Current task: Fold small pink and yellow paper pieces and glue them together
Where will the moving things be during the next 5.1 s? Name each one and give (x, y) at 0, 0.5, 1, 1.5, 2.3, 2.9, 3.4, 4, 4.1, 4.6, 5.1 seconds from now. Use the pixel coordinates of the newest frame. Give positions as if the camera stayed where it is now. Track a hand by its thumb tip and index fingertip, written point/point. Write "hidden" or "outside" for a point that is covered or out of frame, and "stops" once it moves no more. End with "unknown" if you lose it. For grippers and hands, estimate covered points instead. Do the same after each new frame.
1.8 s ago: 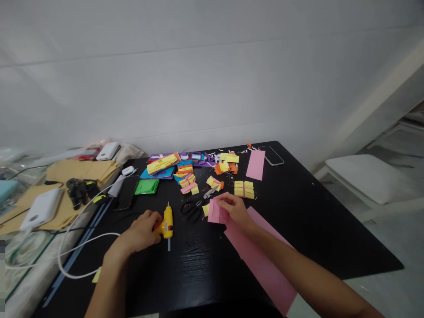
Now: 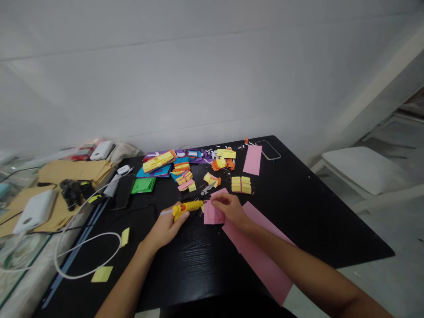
yellow hot glue gun: (187, 208) (187, 208) (168, 201) (167, 204) (167, 204) (167, 204) (167, 204) (169, 203) (170, 203) (169, 193) (185, 207)
folded pink paper craft: (213, 212) (214, 210) (212, 213) (210, 220) (210, 219) (207, 221) (207, 212) (206, 211) stops
left hand: (188, 212)/(186, 219) (188, 212)/(185, 219) (164, 211)/(165, 204) (198, 205)/(197, 210) (205, 212)/(202, 214) (205, 212)/(204, 215) (157, 193)/(156, 202) (160, 196)/(162, 196) (163, 200)/(162, 198) (166, 204)/(165, 196) (188, 212)/(186, 215)
right hand: (211, 201)/(210, 200) (212, 200)/(211, 198) (213, 203)/(209, 202) (211, 210)/(205, 210) (207, 210)/(208, 206) (205, 211)/(206, 212) (210, 205)/(213, 201) (211, 206)/(211, 202) (211, 204)/(213, 201) (212, 206)/(214, 198) (211, 204)/(210, 198)

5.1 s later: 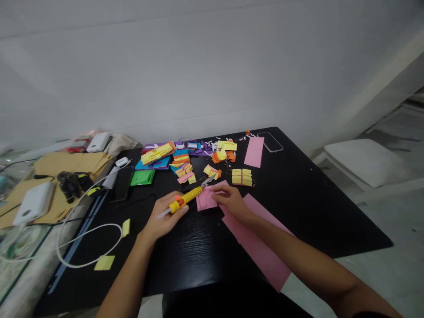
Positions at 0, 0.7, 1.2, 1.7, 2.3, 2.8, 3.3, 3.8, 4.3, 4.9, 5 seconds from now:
yellow hot glue gun: (185, 200) (190, 201) (192, 202) (158, 186) (171, 196) (167, 197) (167, 197) (167, 197) (172, 194) (179, 196) (182, 198)
folded pink paper craft: (206, 200) (206, 203) (205, 202) (204, 201) (206, 205) (204, 214) (205, 214) (206, 215) (208, 210) (213, 205) (213, 206)
left hand: (188, 204)/(185, 207) (193, 206)/(189, 212) (195, 207)/(193, 212) (165, 192)/(165, 189) (164, 203)/(166, 195) (200, 202)/(199, 208) (201, 203)/(201, 208) (189, 197)/(193, 200) (164, 205)/(168, 196) (180, 200)/(177, 205) (183, 203)/(179, 210)
right hand: (211, 196)/(210, 191) (210, 199)/(207, 188) (210, 199)/(209, 186) (211, 200)/(207, 187) (211, 196)/(209, 193) (205, 206)/(205, 201) (207, 201)/(207, 196) (207, 209)/(204, 202) (212, 201)/(208, 199) (209, 195)/(209, 193) (209, 195)/(210, 193)

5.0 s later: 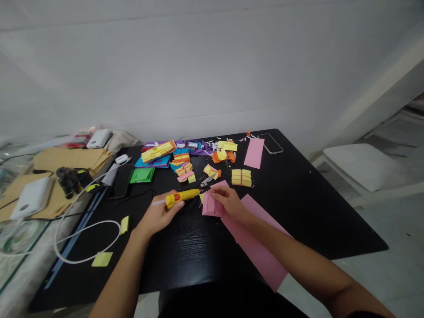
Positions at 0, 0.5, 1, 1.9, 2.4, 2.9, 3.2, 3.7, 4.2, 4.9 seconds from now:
yellow hot glue gun: (182, 197) (186, 198) (183, 196) (162, 184) (152, 184) (168, 185) (180, 189) (177, 193) (183, 199) (185, 199)
folded pink paper craft: (212, 205) (211, 206) (213, 205) (213, 207) (206, 211) (198, 204) (199, 211) (201, 206) (203, 202) (203, 202)
small pink paper rectangle: (185, 176) (185, 176) (185, 176) (181, 176) (181, 188) (185, 192) (186, 195) (188, 199) (184, 193) (184, 193)
left hand: (182, 201)/(178, 208) (186, 203)/(182, 210) (184, 201)/(181, 202) (164, 191)/(163, 190) (155, 184)/(164, 188) (185, 193)/(179, 192) (197, 202)/(190, 197) (183, 197)/(183, 200) (187, 203)/(186, 205) (189, 203)/(191, 202)
right hand: (209, 194)/(209, 193) (209, 196)/(208, 193) (212, 195)/(209, 192) (210, 195)/(211, 191) (205, 201)/(206, 200) (205, 207)/(204, 196) (206, 218)/(202, 197) (206, 212)/(206, 198) stops

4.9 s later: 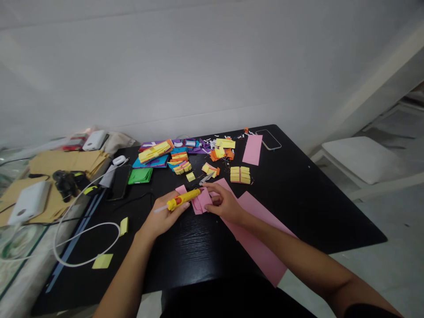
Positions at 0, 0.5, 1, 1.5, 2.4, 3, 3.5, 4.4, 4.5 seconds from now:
yellow hot glue gun: (183, 199) (165, 192) (156, 186) (160, 193) (154, 199) stops
folded pink paper craft: (201, 201) (202, 198) (202, 199) (201, 201) (200, 213) (201, 209) (203, 208) (209, 213) (209, 214)
left hand: (188, 202)/(189, 201) (171, 196)/(175, 198) (155, 194)/(152, 189) (154, 193)/(152, 187) (199, 201)/(199, 203) (197, 199)/(197, 204) (196, 196)/(197, 204) (199, 205)/(199, 207) (201, 206)/(200, 209)
right hand: (205, 208)/(202, 186) (205, 207)/(203, 185) (205, 205)/(207, 186) (205, 206)/(205, 190) (202, 201)/(203, 202) (204, 199)/(207, 201) (203, 199)/(203, 200) (203, 205)/(204, 205) (202, 207)/(203, 206)

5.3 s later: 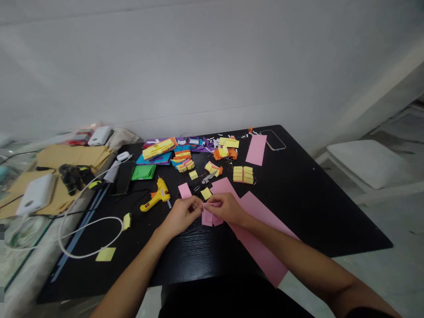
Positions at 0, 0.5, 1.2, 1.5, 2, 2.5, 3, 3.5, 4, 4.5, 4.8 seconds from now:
folded pink paper craft: (211, 215) (212, 218) (212, 218) (212, 217) (213, 218) (212, 218) (212, 213) (211, 217) (207, 211) (204, 208) (203, 206)
left hand: (201, 206)/(202, 210) (207, 208)/(203, 210) (203, 205)/(203, 212) (204, 205)/(202, 210) (205, 207)/(203, 209) (207, 209)/(203, 211) (189, 193)/(188, 205) (205, 203)/(203, 207) (199, 199)/(198, 205) (200, 198)/(198, 204) (198, 195)/(195, 203)
right hand: (204, 206)/(204, 207) (202, 208)/(203, 209) (203, 207)/(204, 208) (203, 206)/(204, 208) (203, 208)/(204, 209) (203, 208)/(204, 209) (205, 203)/(206, 204) (203, 206)/(204, 207) (205, 201)/(206, 202) (206, 197)/(207, 200) (206, 198)/(205, 198)

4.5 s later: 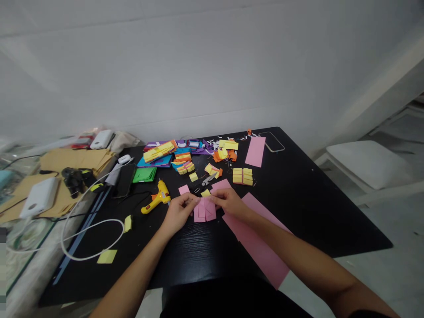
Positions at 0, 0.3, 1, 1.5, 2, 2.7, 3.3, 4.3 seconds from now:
folded pink paper craft: (205, 209) (203, 207) (203, 192) (202, 194) (211, 218) stops
left hand: (200, 199)/(198, 205) (199, 197)/(195, 205) (203, 200)/(195, 211) (203, 201)/(196, 209) (210, 221)/(200, 222) (204, 207)/(207, 208) (199, 204)/(202, 207) (206, 208)/(208, 203)
right hand: (206, 198)/(208, 202) (206, 199)/(205, 199) (207, 201)/(209, 199) (206, 204)/(207, 199) (220, 179)/(221, 183) (204, 204)/(205, 208) (204, 202)/(200, 204) (215, 219)/(207, 206)

